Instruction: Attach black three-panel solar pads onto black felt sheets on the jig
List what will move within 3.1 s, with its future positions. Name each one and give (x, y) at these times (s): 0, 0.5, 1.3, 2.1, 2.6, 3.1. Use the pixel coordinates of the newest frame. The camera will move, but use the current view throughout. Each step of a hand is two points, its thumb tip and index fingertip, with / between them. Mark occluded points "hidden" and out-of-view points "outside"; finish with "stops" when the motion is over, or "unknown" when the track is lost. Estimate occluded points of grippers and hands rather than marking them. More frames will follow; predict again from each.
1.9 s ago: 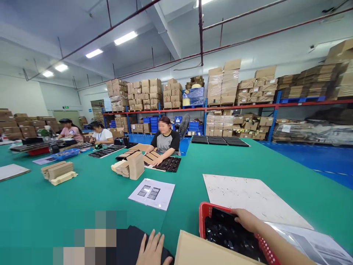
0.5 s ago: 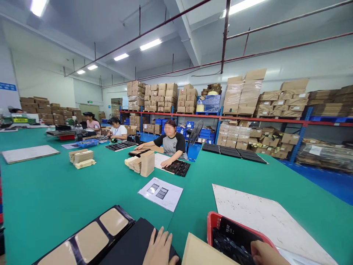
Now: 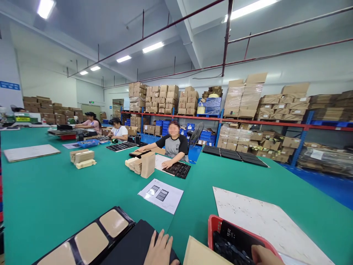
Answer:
left hand: (180, 256)/(174, 238) (178, 257)/(174, 238) (176, 256)/(172, 237) outside outside outside

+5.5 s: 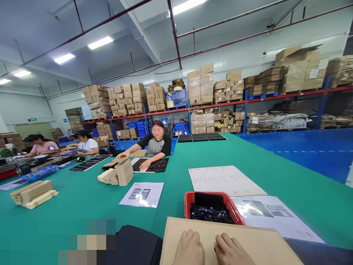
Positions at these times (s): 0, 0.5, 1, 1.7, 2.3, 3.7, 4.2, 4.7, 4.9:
small black oval patch: hidden (216, 251) (216, 251) (217, 250) (217, 251) hidden hidden outside outside
left hand: (196, 245)/(199, 249) (198, 251)/(199, 252) (197, 251)/(199, 252) (156, 243)/(167, 240) (144, 239)/(151, 236) (171, 247)/(178, 244) unknown

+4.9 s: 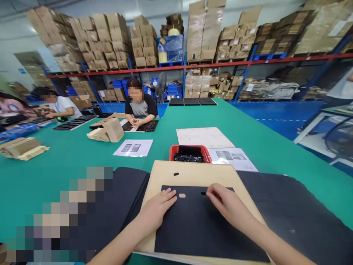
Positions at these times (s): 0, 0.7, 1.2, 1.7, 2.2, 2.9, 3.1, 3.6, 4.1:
black felt sheet with oval hole: (205, 222) (213, 232) stops
small black oval patch: (204, 194) (193, 201) stops
left hand: (163, 206)/(180, 198) (176, 215)/(189, 209) (177, 214)/(190, 210) (178, 213)/(190, 210) (178, 213)/(190, 210) (176, 209)/(188, 208) (177, 209)/(188, 206) stops
right hand: (209, 193)/(210, 199) (196, 199)/(198, 205) (197, 201)/(198, 205) stops

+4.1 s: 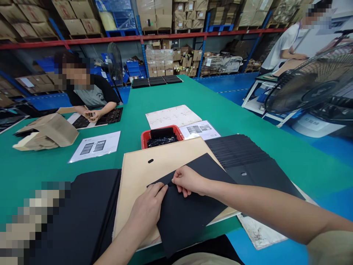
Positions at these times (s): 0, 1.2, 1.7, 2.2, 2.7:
black felt sheet with oval hole: (190, 202) (190, 202) (190, 202) (194, 201) (190, 192)
left hand: (155, 196)/(168, 187) (157, 200)/(172, 183) (155, 195)/(172, 181) (155, 194)/(172, 181) (157, 192)/(168, 177)
right hand: (175, 181)/(175, 185) (188, 173)/(184, 174) (189, 175)/(184, 176) (189, 191)/(175, 181) (183, 180)/(171, 174)

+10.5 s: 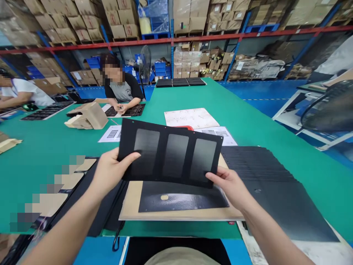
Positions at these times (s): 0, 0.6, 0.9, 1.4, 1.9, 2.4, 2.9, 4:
black three-panel solar pad: (174, 155) (183, 180) (183, 182) (183, 181) (184, 181) (185, 181) (185, 180) (183, 185)
left hand: (139, 152)/(135, 152) (158, 183)/(156, 179) (158, 184)/(156, 179) (159, 184)/(156, 179) (159, 183)/(154, 182) unknown
right hand: (205, 173)/(200, 171) (215, 182)/(210, 184) (213, 183)/(210, 185) (213, 184)/(216, 190) (214, 184)/(228, 190) (220, 183)/(229, 190) (221, 185)/(225, 189) (219, 182)/(226, 185)

